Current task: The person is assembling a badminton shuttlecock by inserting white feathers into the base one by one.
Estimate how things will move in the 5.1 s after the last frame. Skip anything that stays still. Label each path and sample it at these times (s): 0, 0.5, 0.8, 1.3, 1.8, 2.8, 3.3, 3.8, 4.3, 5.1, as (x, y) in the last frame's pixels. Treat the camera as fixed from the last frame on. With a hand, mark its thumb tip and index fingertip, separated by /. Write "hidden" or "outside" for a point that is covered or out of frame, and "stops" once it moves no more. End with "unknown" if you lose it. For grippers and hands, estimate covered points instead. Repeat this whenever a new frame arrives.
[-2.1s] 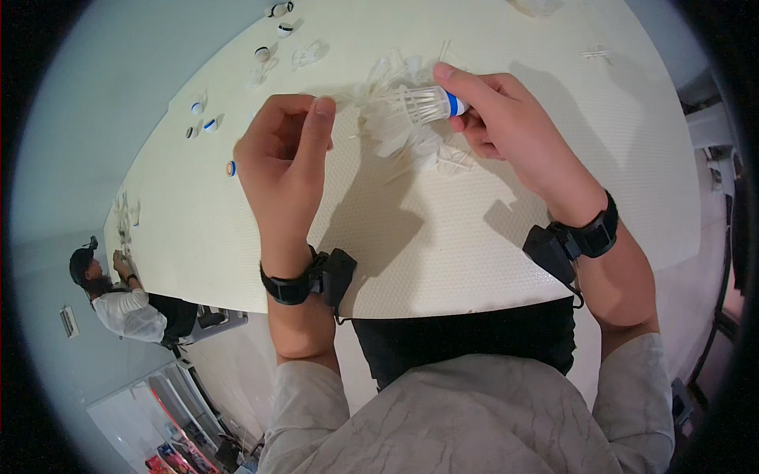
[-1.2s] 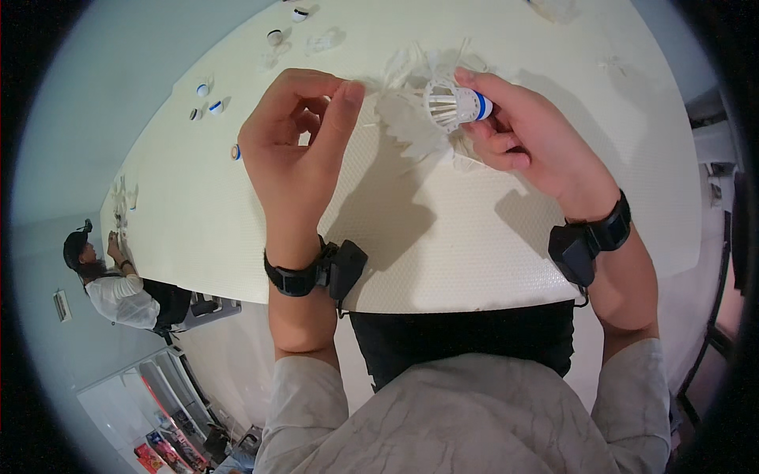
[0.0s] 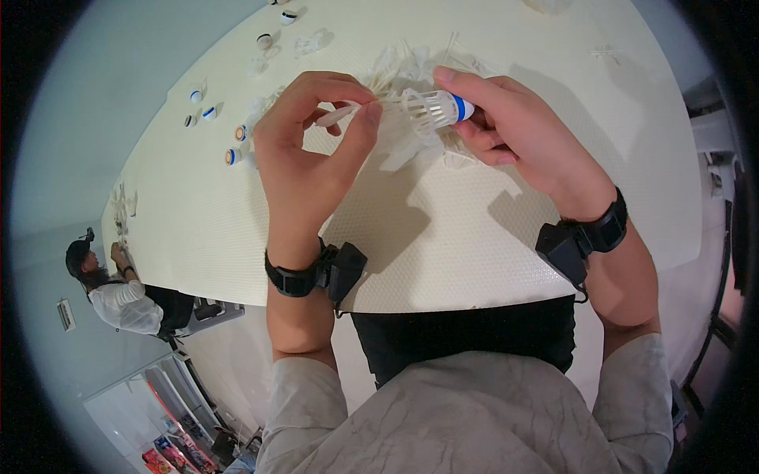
white shuttlecock with blue band: (423, 113) (428, 114) (438, 111) (436, 104) (438, 119) (449, 113) (443, 120) (449, 121) (450, 135) (438, 137)
white feather: (347, 111) (372, 105) (379, 106) (372, 93) (381, 114) (390, 117) (393, 124) (404, 126) (413, 127) (396, 131)
left hand: (371, 108)/(364, 99) (391, 109)/(388, 98) (389, 102)/(389, 90) (388, 95)/(384, 93) (408, 117)/(396, 113) (403, 123)/(402, 117) (405, 123)/(403, 116) (413, 128)/(410, 119) (414, 132)/(413, 121) (411, 133)/(405, 124)
right hand: (441, 74)/(472, 129) (440, 79)/(468, 133) (452, 78)/(479, 133) (453, 69)/(477, 124) (454, 85)/(463, 130) (469, 70)/(466, 116) (455, 79)/(469, 125) (455, 82)/(469, 125) (448, 90)/(479, 143) (436, 96)/(460, 152)

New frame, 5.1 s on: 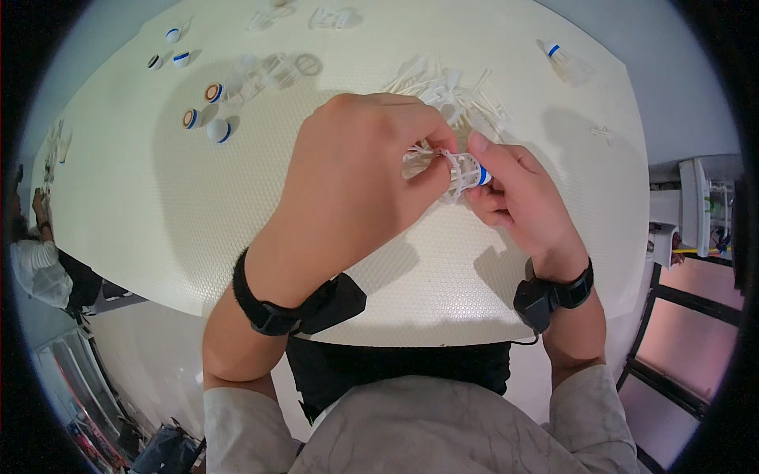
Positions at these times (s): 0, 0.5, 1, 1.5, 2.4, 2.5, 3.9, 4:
white shuttlecock with blue band: (461, 173) (462, 175) (468, 178) (471, 178) (467, 172) (467, 171) (504, 79) (506, 76)
left hand: (437, 160)/(434, 148) (437, 163)/(437, 149) (433, 164)/(440, 153) (434, 161)/(445, 148) (443, 155)/(444, 139) (443, 154)/(444, 139) (400, 171)/(393, 161) (393, 169)/(387, 158)
right hand: (473, 130)/(470, 192) (478, 128)/(473, 190) (481, 131)/(481, 192) (485, 132)/(487, 196) (487, 126)/(483, 192) (487, 126)/(481, 192) (541, 82)/(515, 118) (541, 81)/(514, 120)

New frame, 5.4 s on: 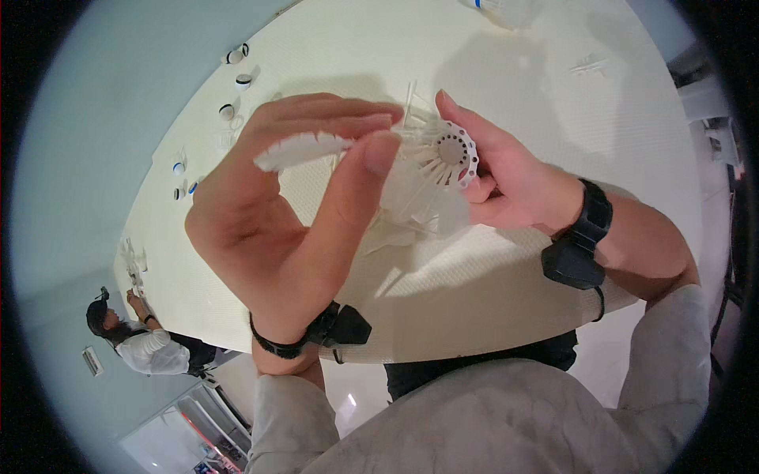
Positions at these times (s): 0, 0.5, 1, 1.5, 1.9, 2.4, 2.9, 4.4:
white shuttlecock with blue band: (434, 164) (421, 168) (416, 164) (414, 162) (416, 170) (409, 172) (406, 169) (421, 181)
white feather: (320, 147) (341, 137) (330, 139) (336, 143) (350, 150) (372, 146) (369, 140) (398, 144)
left hand: (372, 139)/(367, 129) (386, 142)/(383, 137) (376, 135)/(372, 131) (373, 139)/(369, 134) (385, 149)/(382, 138) (349, 156)/(343, 143) (347, 132)/(343, 135) (375, 142)/(362, 161)
right hand: (436, 96)/(475, 173) (430, 102)/(476, 181) (429, 108)/(459, 184) (426, 111)/(460, 185) (425, 110)/(450, 194) (423, 117)/(448, 190) (427, 115)/(454, 197) (433, 114)/(463, 191)

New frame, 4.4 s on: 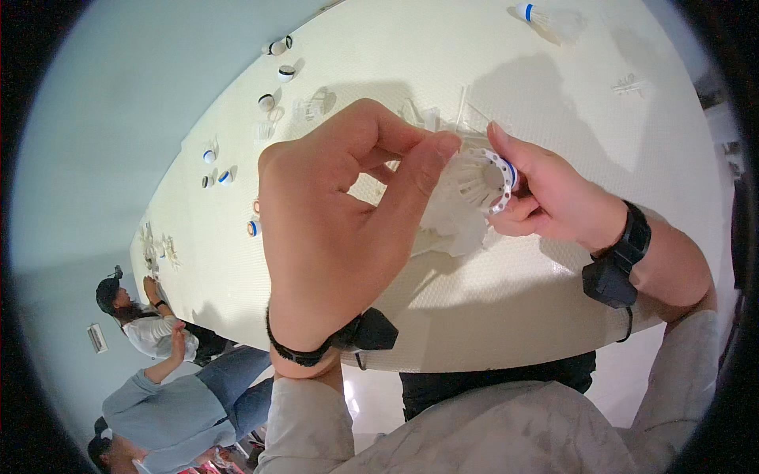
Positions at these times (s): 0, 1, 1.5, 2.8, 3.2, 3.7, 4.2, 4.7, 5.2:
white shuttlecock with blue band: (472, 186) (467, 204) (470, 207) (516, 73) (512, 72) (516, 79) (496, 144) (485, 154) (477, 150)
white feather: (463, 142) (422, 187) (428, 186) hidden hidden hidden hidden hidden hidden
white feather: hidden hidden hidden hidden (471, 138) (416, 126) (385, 169) (381, 164) (383, 140)
left hand: (440, 138)/(423, 156) (428, 191)/(445, 171) (450, 187)/(456, 169) (413, 132)/(421, 111) (456, 145)/(466, 134) (442, 121)/(438, 110) (418, 138)/(425, 126) (424, 158)/(437, 148) (413, 142)/(421, 128)
right hand: (487, 119)/(512, 199) (483, 149)/(499, 220) (481, 157)/(504, 222) (550, 82)/(510, 130) (548, 81)/(507, 123) (545, 82)/(519, 133) (526, 100)/(549, 175) (514, 105)/(542, 180) (511, 106)/(539, 175)

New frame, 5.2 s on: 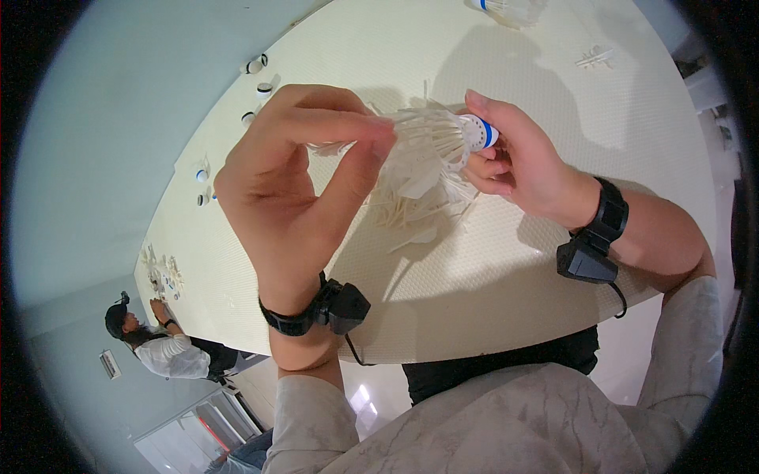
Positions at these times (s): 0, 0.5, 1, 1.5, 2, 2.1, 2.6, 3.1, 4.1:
white shuttlecock with blue band: (440, 142) (436, 141) (438, 142) (437, 141) (455, 158) (456, 160) (462, 165) (460, 166) (449, 168)
white feather: (338, 146) (341, 138) (349, 156) (338, 161) (375, 191) (375, 202) (385, 190) (385, 179) (385, 163)
left hand: (369, 144)/(369, 131) (373, 140)/(365, 121) (376, 151)/(368, 138) (372, 150)/(358, 130) (400, 161)/(402, 148) (402, 160)/(408, 149) (405, 155)/(411, 148) (396, 148)/(408, 137) (411, 157)/(413, 118)
right hand: (467, 95)/(505, 158) (467, 93)/(500, 157) (466, 93)/(505, 161) (465, 95)/(506, 162) (462, 100)/(511, 170) (461, 102)/(510, 170) (460, 103)/(514, 162) (457, 102)/(513, 162) (450, 116)/(513, 164)

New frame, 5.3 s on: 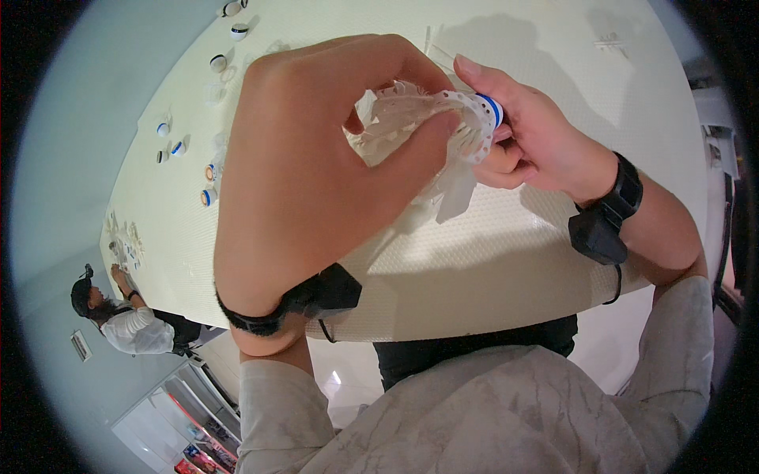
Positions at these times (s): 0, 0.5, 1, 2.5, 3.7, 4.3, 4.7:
white shuttlecock with blue band: (463, 128) (460, 132) (451, 140) (447, 129) outside outside (465, 2)
white feather: (397, 101) (396, 101) (396, 123) hidden hidden hidden hidden
white feather: hidden hidden hidden hidden (389, 24) (365, 16) (348, 27)
left hand: (427, 112)/(419, 91) (411, 110)/(412, 94) (421, 121)/(427, 109) (376, 120)/(392, 77) (383, 42)/(381, 22) (356, 28)/outside (357, 29)/outside
right hand: (459, 61)/(525, 128) (457, 67)/(522, 135) (443, 79)/(514, 144) (460, 62)/(516, 133) outside/(535, 33) outside/(529, 39) outside/(523, 49)

